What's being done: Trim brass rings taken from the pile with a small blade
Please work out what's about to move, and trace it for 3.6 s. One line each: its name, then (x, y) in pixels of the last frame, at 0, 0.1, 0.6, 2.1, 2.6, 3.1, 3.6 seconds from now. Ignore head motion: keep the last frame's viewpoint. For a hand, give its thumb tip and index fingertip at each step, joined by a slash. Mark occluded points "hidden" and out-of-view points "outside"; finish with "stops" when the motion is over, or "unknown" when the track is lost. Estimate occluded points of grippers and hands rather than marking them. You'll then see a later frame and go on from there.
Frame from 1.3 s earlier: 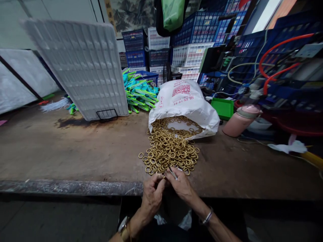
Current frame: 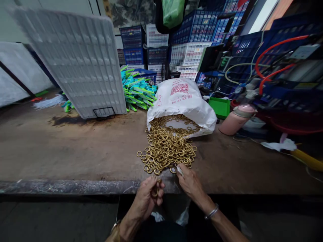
small blade with white-wrapped handle: (179, 170) (176, 168) (173, 171) (175, 165) (167, 172) (178, 164) (170, 151)
brass ring: (173, 169) (173, 169) hidden (165, 170) (161, 170) (166, 176) (160, 172)
handful of brass rings: (154, 192) (154, 191) (157, 191) hidden hidden hidden (154, 185)
left hand: (157, 177)/(159, 184) (156, 176)/(158, 182) (159, 177)/(160, 183) (162, 169)/(163, 176) (162, 168)/(160, 173) (163, 173)/(162, 180) (160, 170)/(161, 169)
right hand: (179, 171)/(177, 172) (176, 171)/(175, 170) (180, 175)/(173, 170) (167, 165)/(168, 170) (173, 179)/(166, 175) (180, 167)/(175, 167) (174, 153)/(173, 151)

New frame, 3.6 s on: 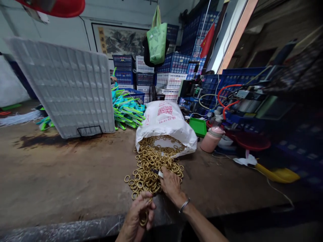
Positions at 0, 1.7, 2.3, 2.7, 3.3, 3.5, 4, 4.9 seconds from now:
small blade with white-wrapped handle: (159, 173) (165, 183) (161, 187) (160, 195) (153, 198) (156, 187) (125, 180) (127, 181)
brass ring: hidden (156, 194) (152, 194) (151, 197) (146, 202) (145, 207) hidden hidden
handful of brass rings: (144, 218) hidden hidden hidden hidden hidden (115, 232) hidden
left hand: (150, 198)/(151, 196) (156, 194)/(156, 198) (151, 193)/(152, 200) (147, 198)/(147, 203) (146, 203)/(145, 211) (141, 210)/(144, 217) (119, 208)/(123, 208) unknown
right hand: (163, 175)/(162, 173) (155, 187)/(156, 190) (152, 190)/(154, 198) (157, 197)/(154, 202) (160, 202)/(154, 201) (162, 191)/(156, 191) (128, 181)/(127, 180) (124, 188)/(125, 188)

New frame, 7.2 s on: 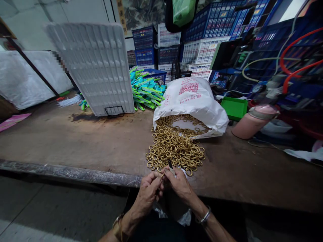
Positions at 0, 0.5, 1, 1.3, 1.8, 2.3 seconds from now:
small blade with white-wrapped handle: (172, 169) (165, 179) (172, 177) (170, 186) (170, 185) (169, 188)
brass ring: (163, 175) (159, 177) (167, 182) (164, 181) (163, 183) (162, 183)
left hand: (162, 175)/(162, 181) (162, 176)/(162, 181) (165, 183)/(163, 190) (165, 181)/(163, 187) (165, 183)/(162, 192) (164, 185)/(161, 192)
right hand: (165, 169)/(164, 176) (171, 184)/(164, 182) (176, 181)/(172, 180) (176, 191)/(169, 190) (177, 190)/(170, 189) (175, 195)/(167, 191)

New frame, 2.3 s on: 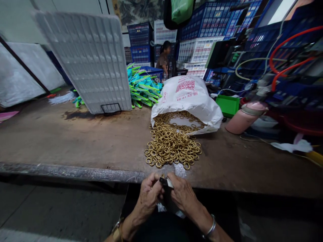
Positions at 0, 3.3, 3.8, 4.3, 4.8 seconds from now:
small blade with white-wrapped handle: (168, 182) (183, 166) (185, 168) (195, 170) (176, 172)
brass ring: hidden hidden hidden (188, 171) (166, 170)
right hand: (174, 189)/(167, 185) (189, 174)/(187, 166) (192, 174)/(188, 167) (191, 169)/(189, 168) (167, 169)/(167, 171)

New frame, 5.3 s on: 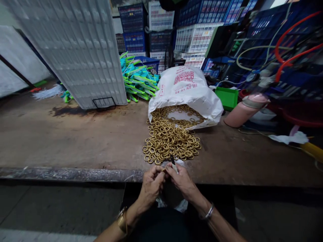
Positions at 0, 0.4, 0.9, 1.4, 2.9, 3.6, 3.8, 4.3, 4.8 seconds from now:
small blade with white-wrapped handle: (174, 166) (173, 168) (174, 167) (167, 173) (183, 152) (177, 155) (174, 161) (174, 156) (175, 157)
brass ring: hidden hidden hidden hidden (171, 160) (167, 162) stops
left hand: (165, 172)/(166, 175) (164, 172)/(164, 177) (163, 172)/(162, 176) (163, 172)/(161, 179) (167, 156)/(166, 155) (163, 164)/(168, 162) (164, 163)/(167, 164) (162, 161)/(165, 166) (164, 162)/(164, 169)
right hand: (166, 166)/(167, 172) (165, 168)/(166, 172) (167, 166)/(165, 170) (173, 177)/(167, 175) (172, 154)/(175, 160) (168, 155)/(171, 161) (165, 159)/(168, 162) (165, 156)/(166, 163) (167, 155)/(167, 161)

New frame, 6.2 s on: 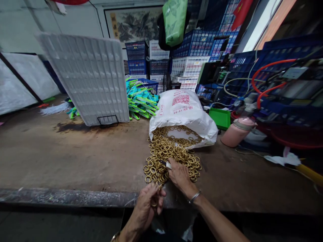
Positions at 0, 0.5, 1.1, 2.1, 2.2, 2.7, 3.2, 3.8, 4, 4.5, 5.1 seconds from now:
small blade with white-wrapped handle: (167, 165) (170, 163) (175, 168) (165, 181) (165, 181) (164, 163) (156, 158) (163, 170) (164, 168) (161, 171) (159, 177)
brass ring: hidden hidden (165, 178) (157, 177) (157, 178) hidden hidden hidden hidden hidden hidden
brass ring: hidden hidden hidden hidden hidden hidden hidden (154, 169) (154, 172) (153, 176) (151, 175)
handful of brass rings: (154, 201) (150, 195) hidden hidden hidden hidden (143, 193) hidden hidden hidden hidden
left hand: (157, 183)/(161, 191) (153, 179)/(154, 184) (165, 180)/(168, 181) (159, 177)/(158, 183) (158, 178)/(157, 183) (152, 180)/(158, 191) (144, 179)/(147, 183) (153, 168)/(154, 170) (154, 170)/(154, 174) (151, 174)/(153, 179) (151, 173)/(151, 178)
right hand: (171, 168)/(169, 165) (171, 164)/(170, 167) (165, 172)/(165, 174) (172, 189)/(165, 187) (172, 189)/(165, 187) (169, 167)/(164, 165) (160, 161)/(159, 161) (157, 170)/(157, 174) (156, 168)/(157, 174) (155, 170)/(157, 177) (165, 183)/(157, 180)

